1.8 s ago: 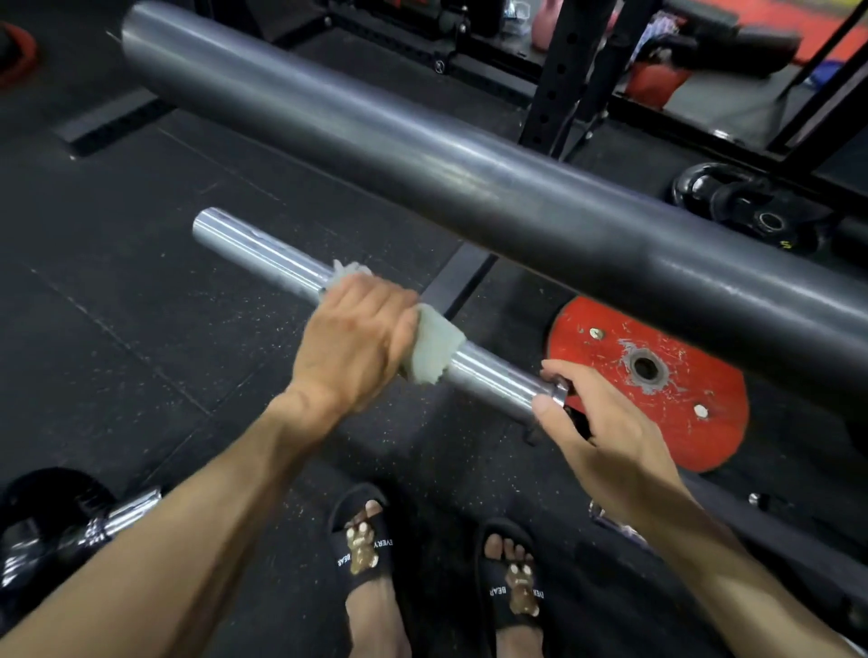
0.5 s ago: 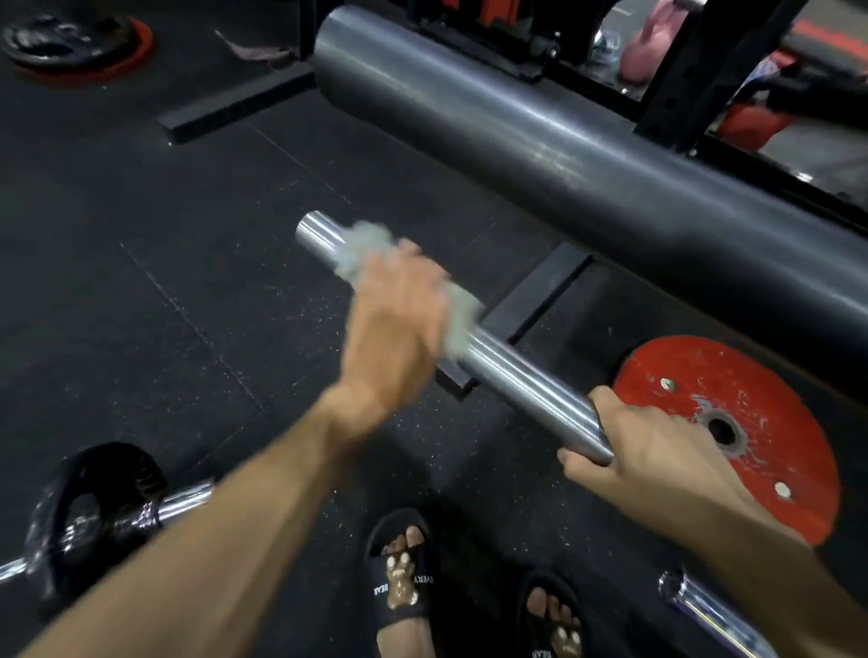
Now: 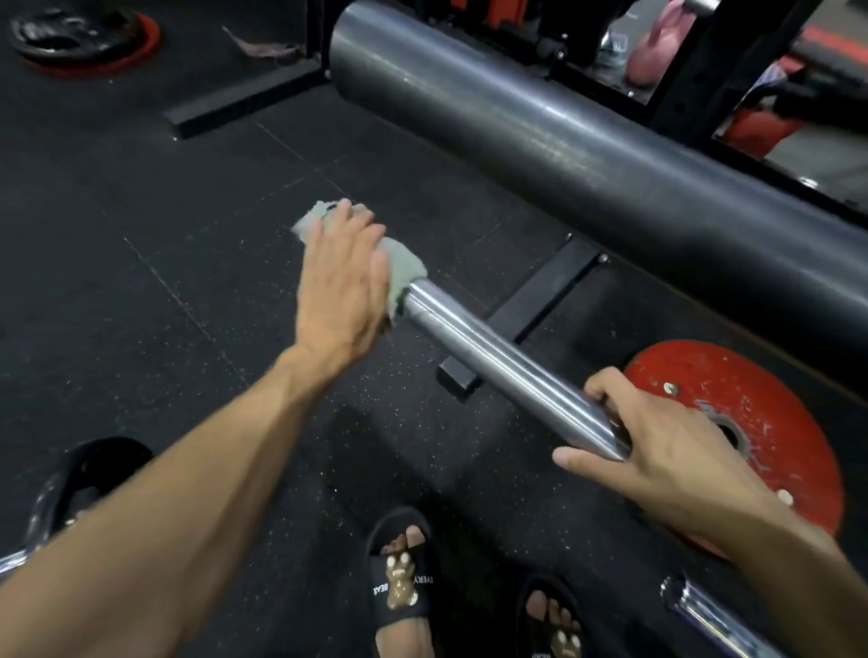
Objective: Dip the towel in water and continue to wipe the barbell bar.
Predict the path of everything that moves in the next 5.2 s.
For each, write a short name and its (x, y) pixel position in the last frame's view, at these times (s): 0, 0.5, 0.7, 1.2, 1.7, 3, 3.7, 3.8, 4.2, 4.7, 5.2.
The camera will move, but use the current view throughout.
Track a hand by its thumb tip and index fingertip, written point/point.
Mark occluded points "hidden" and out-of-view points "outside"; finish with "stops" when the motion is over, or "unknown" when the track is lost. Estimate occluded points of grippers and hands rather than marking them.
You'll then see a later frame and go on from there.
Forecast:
small pale green towel: (366, 254) (354, 242) (432, 298) (356, 247) (346, 234) (349, 248) (476, 338) (463, 325) (465, 316) (363, 241) (344, 229)
left hand: (372, 248)/(370, 242) (346, 233)/(351, 231) (454, 304)/(448, 297) (399, 257)/(391, 252) (349, 227)/(353, 223) (400, 255)/(391, 235) (503, 366)/(502, 343) (466, 338)/(478, 306) (501, 357)/(501, 312) (421, 267)/(412, 250) (380, 240)/(387, 244)
right hand: (554, 453)/(587, 410) (529, 430)/(552, 368) (529, 430)/(545, 376) (538, 416)/(561, 389) (549, 411)/(571, 333) (552, 401)/(548, 386) (564, 385)/(544, 377) (567, 385)/(545, 371) (532, 424)/(540, 370) (547, 407)/(550, 383) (547, 405)/(539, 374)

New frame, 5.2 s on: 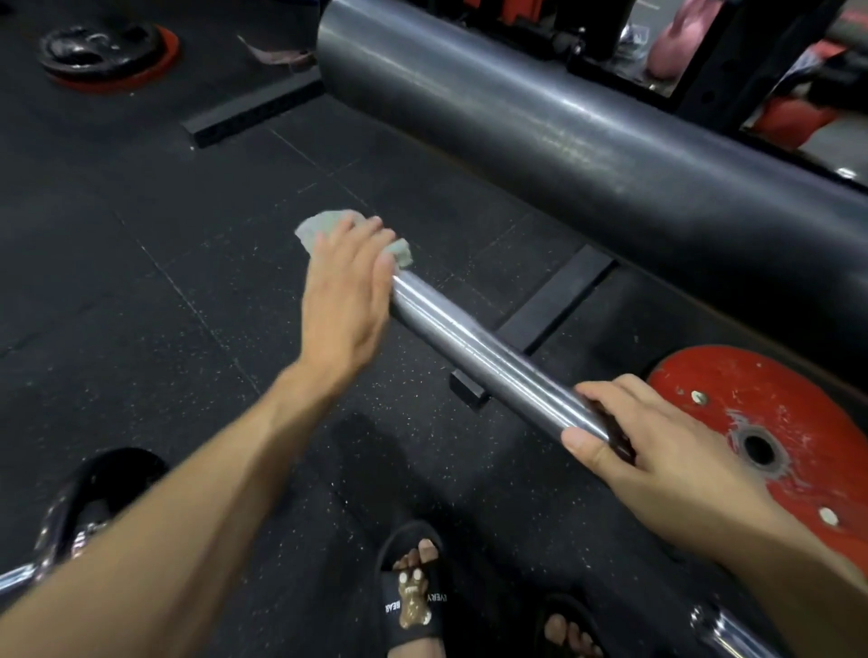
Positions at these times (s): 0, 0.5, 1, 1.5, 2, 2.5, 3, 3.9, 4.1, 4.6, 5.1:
small pale green towel: (350, 237) (344, 225) (412, 276) (428, 295) (469, 342) (357, 249) (342, 225) (468, 333) (349, 241) (399, 264) (333, 204)
left hand: (386, 248)/(395, 251) (373, 226)/(373, 213) (427, 289)/(445, 278) (444, 303)/(467, 289) (492, 390)/(452, 330) (375, 264)/(354, 237) (365, 241)/(347, 219) (496, 386)/(490, 317) (382, 259)/(372, 223) (413, 294)/(410, 263) (304, 194)/(311, 178)
right hand: (566, 427)/(557, 390) (566, 428)/(555, 385) (569, 477)/(590, 390) (580, 466)/(589, 414) (580, 464)/(588, 412) (615, 421)/(582, 400) (622, 418)/(593, 380) (598, 469)/(585, 435) (621, 433)/(595, 415) (626, 422)/(596, 414) (632, 433)/(595, 415)

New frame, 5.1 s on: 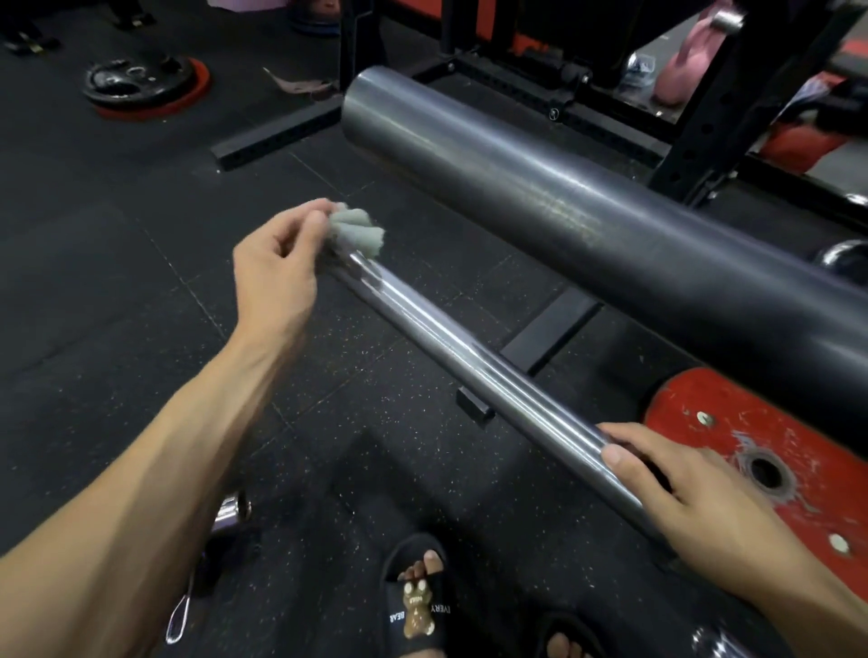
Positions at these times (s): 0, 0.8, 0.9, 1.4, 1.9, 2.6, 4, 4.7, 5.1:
small pale green towel: (350, 232) (452, 325) (394, 273) (419, 292) (451, 313) (427, 300) hidden hidden hidden
left hand: (325, 223)/(331, 209) (436, 320)/(443, 285) (375, 271)/(377, 245) (400, 294)/(406, 267) (441, 304)/(446, 303) (401, 292)/(410, 282) unknown
right hand: (619, 447)/(589, 430) (555, 518)/(572, 404) (555, 492)/(571, 409) (576, 508)/(600, 444) (609, 476)/(597, 414) (618, 540)/(625, 437) unknown

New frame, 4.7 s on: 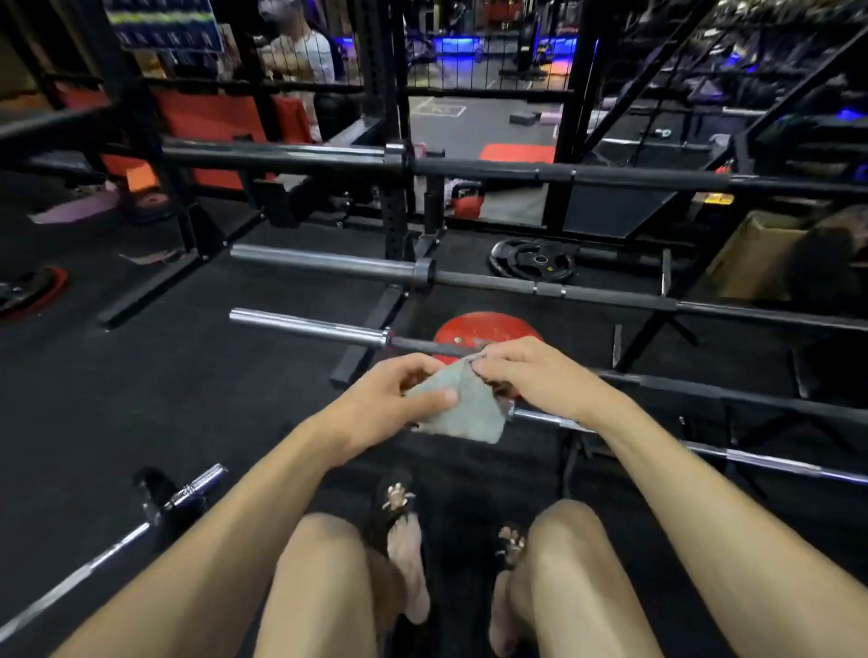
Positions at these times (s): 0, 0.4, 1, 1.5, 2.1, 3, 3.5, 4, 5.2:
small pale green towel: (461, 403) (454, 436) (475, 437) (506, 431) (497, 405) (476, 401) (487, 405) (487, 407) (452, 404)
left hand: (456, 394)/(454, 389) (443, 425)/(449, 441) (470, 438)/(461, 413) (487, 430)/(492, 430) (439, 400)/(441, 397) (446, 397)/(449, 403) (448, 401)/(452, 401) (448, 399)/(452, 396) (449, 392)/(452, 405)
right hand: (471, 365)/(481, 391) (466, 425)/(474, 444) (481, 419)/(484, 408) (504, 423)/(509, 430) (501, 404)/(501, 391) (483, 406)/(487, 391) (498, 414)/(495, 389) (505, 419)/(495, 390) (466, 407)/(459, 384)

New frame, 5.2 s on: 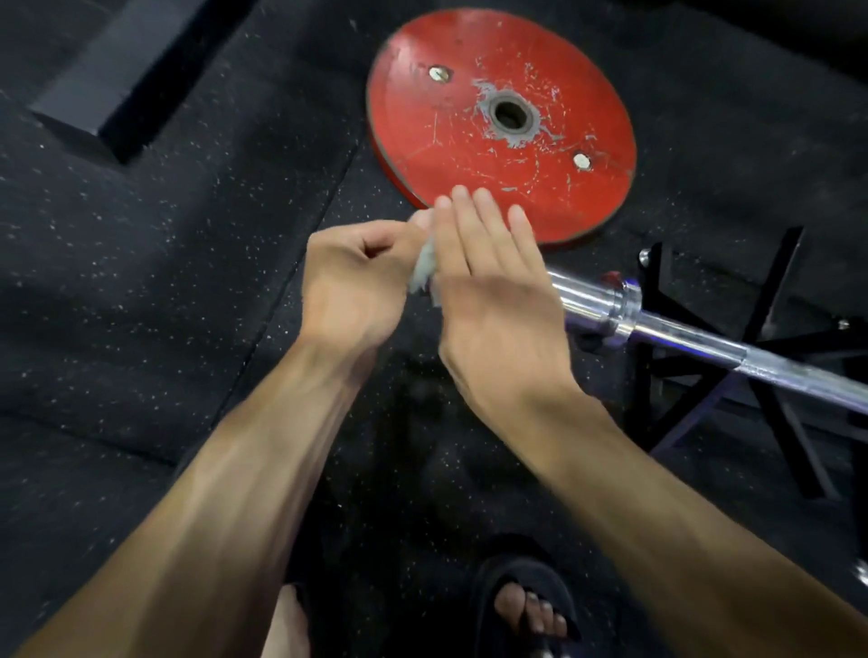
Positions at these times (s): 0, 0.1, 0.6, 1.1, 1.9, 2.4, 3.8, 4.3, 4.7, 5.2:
small pale green towel: (430, 269) (441, 260) (457, 257) (467, 258) (449, 273) (484, 281) (549, 280) (522, 286) (493, 270) (703, 252)
left hand: (425, 223)/(433, 276) (419, 230)/(439, 269) (422, 213)/(431, 261) (409, 249)/(423, 263) (413, 234)/(425, 272) (423, 234)/(443, 241) (426, 253)/(424, 265) (414, 278)/(417, 273) (417, 258)/(423, 273) (548, 271)/(543, 230)
right hand: (479, 286)/(463, 198) (488, 289)/(474, 206) (489, 259)/(480, 205) (507, 284)/(496, 200) (499, 300)/(487, 206) (538, 307)/(528, 219) (536, 317)/(572, 260) (556, 307)/(570, 263) (522, 300)/(499, 255) (747, 246)/(713, 227)

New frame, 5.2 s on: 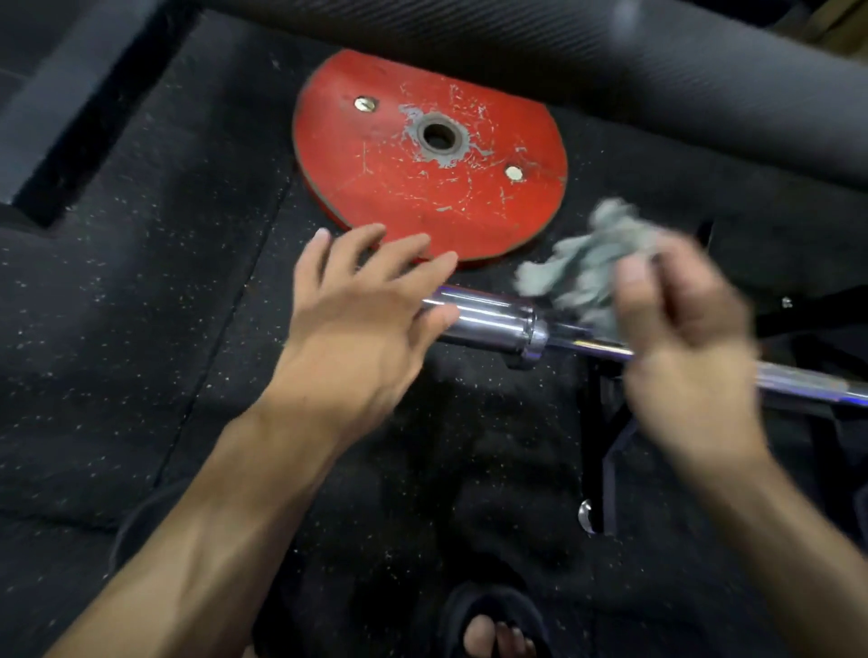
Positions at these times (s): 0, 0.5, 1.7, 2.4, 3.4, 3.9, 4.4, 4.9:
small pale green towel: (591, 265) (504, 282) (553, 255) (516, 297) (520, 276) (517, 284) (515, 333) (510, 344)
left hand: (448, 299)/(447, 256) (468, 312)/(452, 268) (439, 315)/(414, 277) (440, 272)/(426, 283) (463, 310)/(449, 268) (470, 279)/(451, 283) (472, 317)/(457, 288) (469, 306)/(458, 291)
right hand: (627, 257)/(598, 239) (525, 251)/(550, 302) (585, 244)/(555, 231) (518, 286)/(524, 305) (535, 266)/(566, 308) (537, 282)/(518, 303) (526, 364)/(533, 373) (500, 367)/(527, 387)

